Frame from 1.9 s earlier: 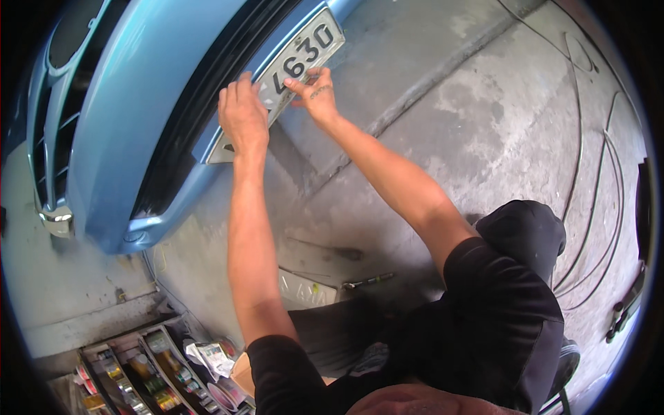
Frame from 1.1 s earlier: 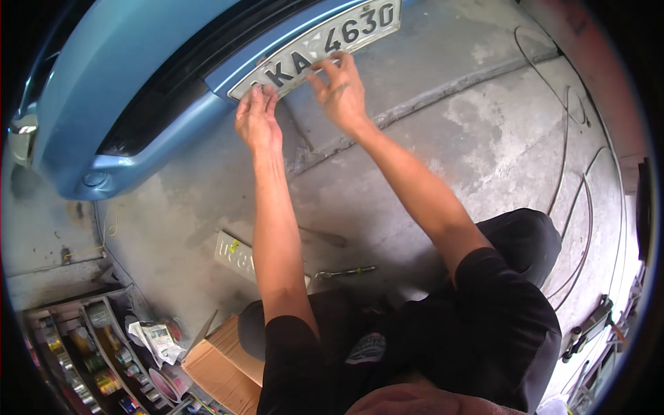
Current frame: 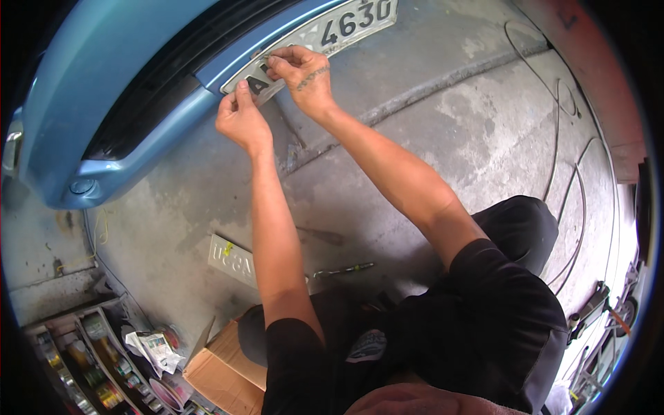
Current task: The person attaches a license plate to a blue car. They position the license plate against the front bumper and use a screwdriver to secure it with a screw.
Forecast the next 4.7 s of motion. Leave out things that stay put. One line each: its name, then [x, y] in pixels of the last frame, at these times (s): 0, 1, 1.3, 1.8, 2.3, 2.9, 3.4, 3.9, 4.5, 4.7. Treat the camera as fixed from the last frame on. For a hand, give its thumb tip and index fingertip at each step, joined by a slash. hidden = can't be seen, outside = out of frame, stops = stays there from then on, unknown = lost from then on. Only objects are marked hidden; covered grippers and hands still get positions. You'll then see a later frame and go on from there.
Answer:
left hand: [243, 82]/[247, 89] [247, 103]/[243, 101] [247, 100]/[244, 100] [246, 98]/[243, 99] stops

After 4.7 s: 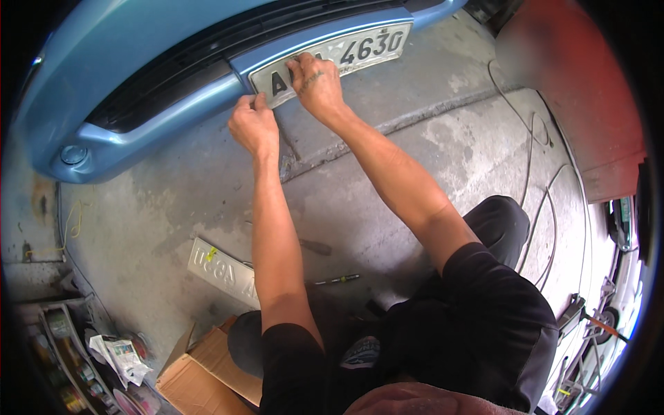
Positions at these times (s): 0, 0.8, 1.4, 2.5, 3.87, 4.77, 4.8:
left hand: [262, 94]/[258, 100] [262, 93]/[257, 100] [262, 92]/[257, 99] [260, 92]/[257, 99] [286, 75]/[292, 79] unknown
right hand: [291, 62]/[298, 68] [295, 58]/[299, 69] [293, 63]/[299, 64] [295, 56]/[293, 66] [294, 60]/[298, 65] [314, 253]/[305, 241] [314, 252]/[306, 239]

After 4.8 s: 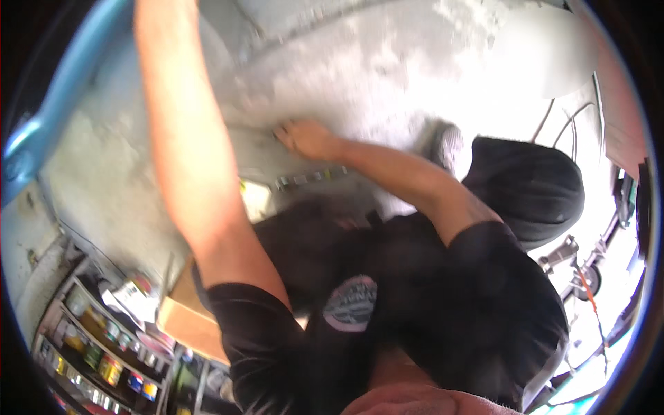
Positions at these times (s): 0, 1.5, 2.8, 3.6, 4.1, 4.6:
long screwdriver with dark handle: [270, 132] outside outside outside outside outside
right hand: [289, 145]/[278, 131] [346, 51]/[346, 36] [334, 66]/[345, 21] [351, 54]/[330, 51] [348, 55]/[337, 45] [336, 65]/[351, 41]

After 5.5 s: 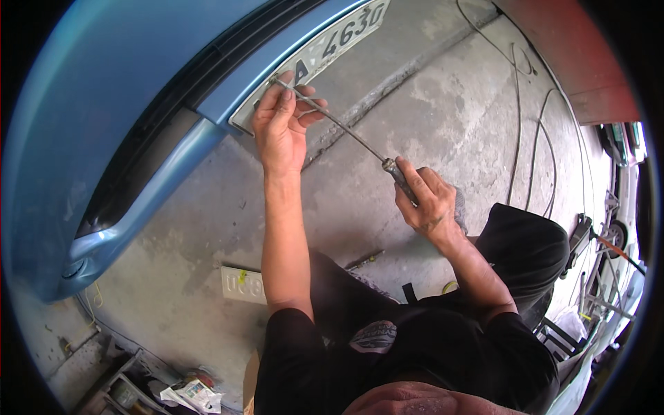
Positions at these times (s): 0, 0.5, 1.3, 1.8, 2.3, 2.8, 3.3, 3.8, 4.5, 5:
long screwdriver with dark handle: [355, 137] [355, 137] [349, 136] [351, 137] [350, 137] [346, 137] [346, 141] stops
left hand: [288, 92]/[292, 73] [287, 91]/[292, 73] [282, 86]/[289, 75] [278, 86]/[285, 75] [277, 86]/[282, 77] [279, 87]/[291, 82] [278, 86]/[284, 79] [269, 90]/[278, 89] [250, 125]/[251, 133] [248, 127]/[249, 133]
right hand: [404, 187]/[401, 158] [399, 187]/[401, 160] [395, 185]/[393, 164] [395, 185]/[396, 156] [389, 190]/[393, 158] [391, 191]/[397, 164] [391, 192]/[393, 170] [387, 188]/[382, 173] [382, 191]/[382, 163] [386, 190]/[382, 172]

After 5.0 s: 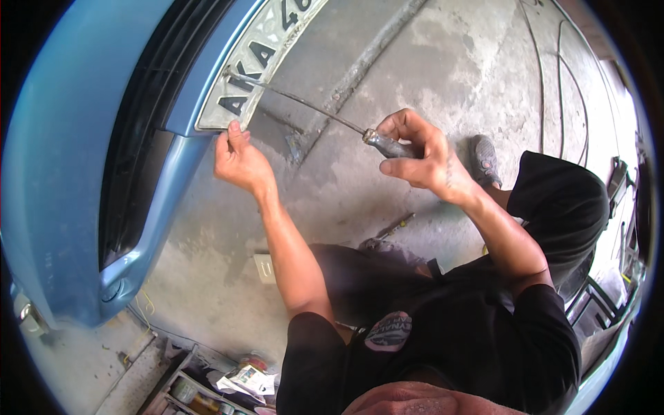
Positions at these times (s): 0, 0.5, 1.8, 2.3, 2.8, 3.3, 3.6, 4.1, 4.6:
left hand: [233, 122]/[238, 126] [235, 121]/[239, 133] [295, 93]/[307, 95] [285, 89]/[297, 86] [281, 85]/[292, 79] [262, 82]/[241, 66] [263, 81]/[241, 64] [261, 81]/[240, 67] [257, 81]/[238, 68]
right hand: [388, 157]/[381, 137] [381, 149]/[382, 129] [401, 157]/[397, 126] [396, 158]/[390, 134] [396, 156]/[386, 120] [397, 155]/[385, 118] [393, 157]/[382, 120] [390, 154]/[384, 126] [392, 152]/[378, 135]

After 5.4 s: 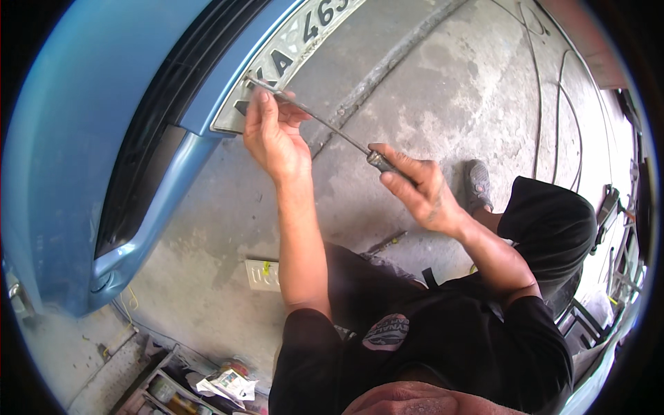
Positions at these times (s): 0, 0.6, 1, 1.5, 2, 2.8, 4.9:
long screwdriver with dark handle: [334, 130] [335, 124] [336, 122] [344, 126] [335, 119] [372, 117] [428, 42]
left hand: [266, 94]/[270, 83] [249, 115]/[252, 110] [236, 123]/[247, 111] [230, 126]/[251, 108] [233, 124]/[248, 115] [247, 122]/[261, 115] [360, 4]/[365, 1]
right hand: [385, 178]/[376, 148] [389, 171]/[377, 141] [390, 172]/[380, 137] [395, 159]/[373, 147] [387, 165]/[376, 131] [424, 160]/[401, 135] [469, 67]/[449, 63]

